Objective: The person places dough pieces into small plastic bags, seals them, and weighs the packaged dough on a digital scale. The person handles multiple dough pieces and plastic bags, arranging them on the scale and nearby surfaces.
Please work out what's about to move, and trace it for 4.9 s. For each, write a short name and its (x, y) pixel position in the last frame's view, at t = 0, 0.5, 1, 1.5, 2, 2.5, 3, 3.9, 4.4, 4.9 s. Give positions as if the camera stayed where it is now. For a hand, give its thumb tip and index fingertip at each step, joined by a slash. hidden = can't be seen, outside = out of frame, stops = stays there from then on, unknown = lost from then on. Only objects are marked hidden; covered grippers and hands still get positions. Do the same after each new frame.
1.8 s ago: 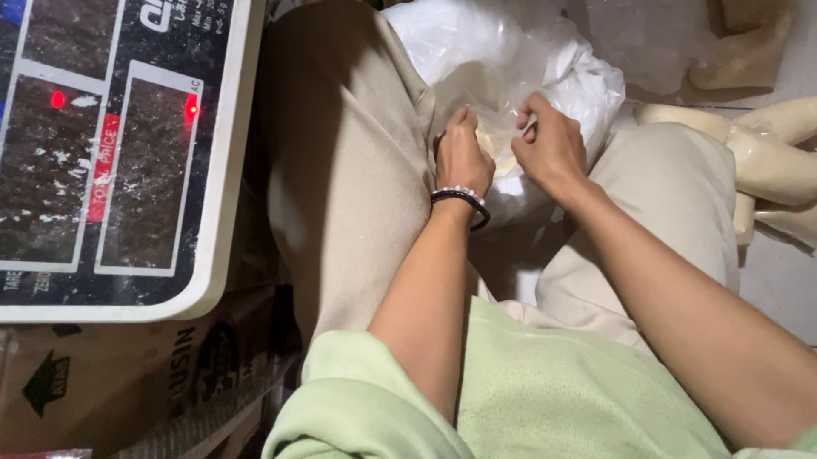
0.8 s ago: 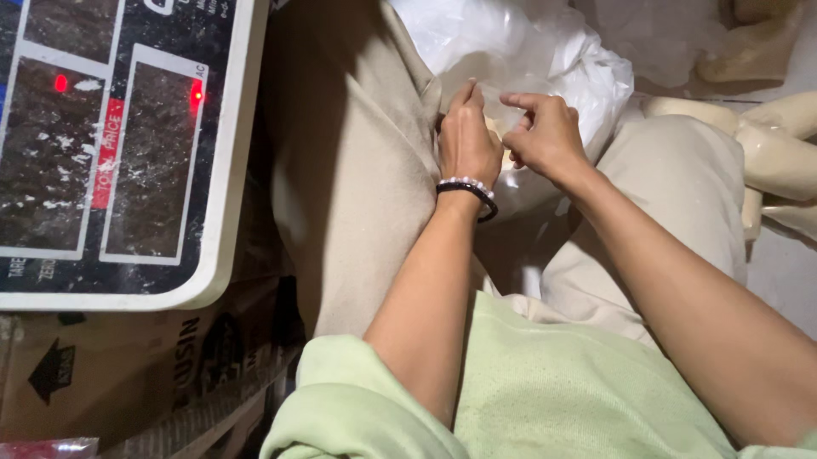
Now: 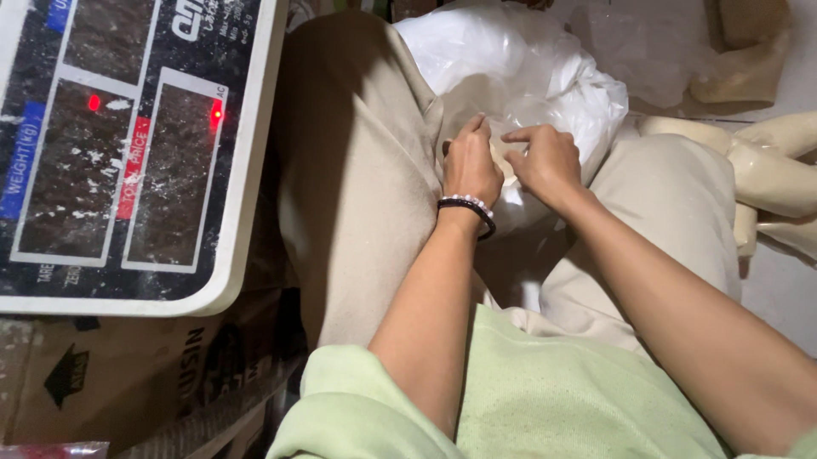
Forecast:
small clear plastic bag of pale dough: (502, 158) (503, 157) (502, 157) (505, 156) (509, 149) (512, 155) (518, 171) (486, 213) (530, 202) hidden
left hand: (483, 154)/(487, 119) (477, 155)/(483, 123) (478, 158)/(482, 117) (478, 150)/(491, 110) (475, 137)/(491, 85) (476, 122)/(492, 60) (491, 92)/(495, 20) (543, 38)/outside outside unknown
right hand: (506, 153)/(503, 131) (525, 165)/(507, 134) (527, 164)/(512, 126) (533, 157)/(520, 115) (541, 145)/(523, 95) (562, 142)/(535, 82) (583, 124)/(561, 56) (634, 145)/(597, 90) (801, 78)/outside unknown

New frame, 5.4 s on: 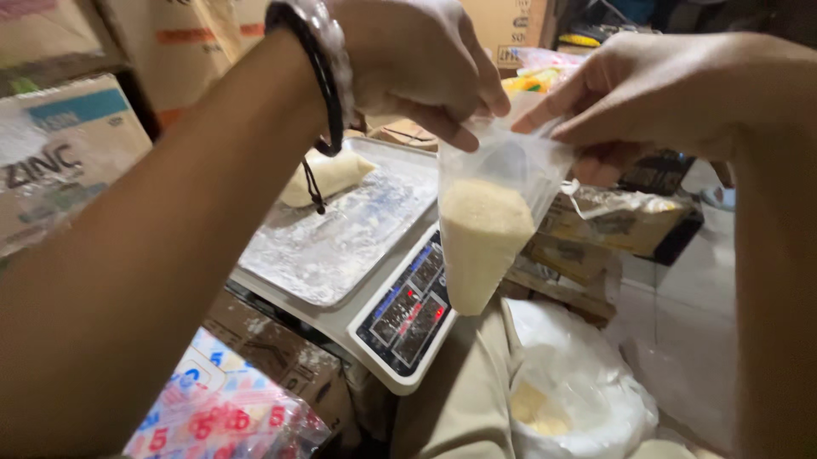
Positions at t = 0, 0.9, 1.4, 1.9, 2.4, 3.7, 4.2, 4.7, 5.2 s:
small clear plastic bag of pale dough: (488, 219) (346, 147) (347, 158) (344, 156) (337, 151) stops
left hand: (474, 112)/(499, 109) (292, 63)/(337, 60) (297, 77)/(341, 77) (300, 83)/(336, 83) (292, 60)/(313, 58) (421, 141)/(432, 132) (461, 164)/(471, 146) (516, 191)/(529, 173) (572, 221)/(582, 208)
right hand: (554, 139)/(530, 131) (355, 80)/(362, 80) (347, 94)/(352, 95) (355, 66)/(359, 69) (356, 181)/(368, 149) (411, 153)/(407, 142) (467, 171)/(459, 162) (520, 194)/(517, 186) (573, 231)/(564, 218)

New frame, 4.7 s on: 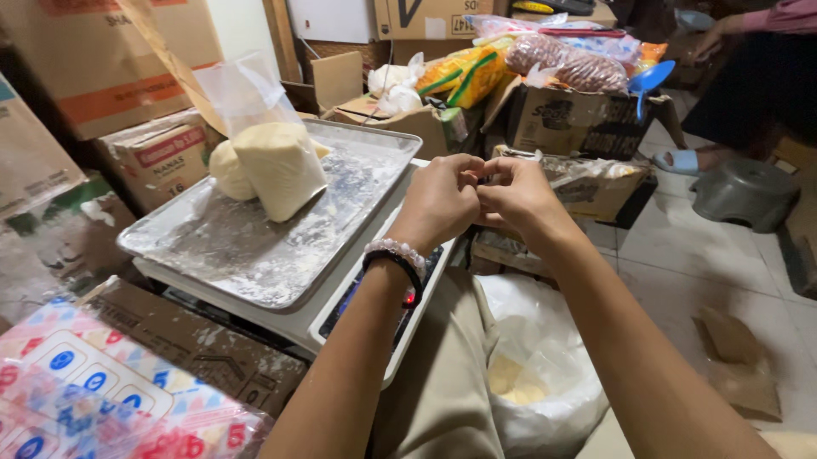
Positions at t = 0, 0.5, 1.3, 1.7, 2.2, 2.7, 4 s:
large white plastic bag: (536, 363) (536, 363) (536, 363) (536, 363) (534, 332) (529, 332) (552, 344)
left hand: (467, 185)/(479, 163) (529, 213)/(539, 197) (545, 283)/(553, 269) (537, 299)/(547, 287) (525, 316)/(514, 298) (533, 353)/(526, 344) (517, 362)/(509, 382)
right hand: (472, 188)/(469, 179) (532, 223)/(522, 209) (547, 286)/(542, 276) (545, 304)/(541, 292) (557, 339)/(563, 327) (548, 367)/(552, 337) (563, 372)/(571, 334)

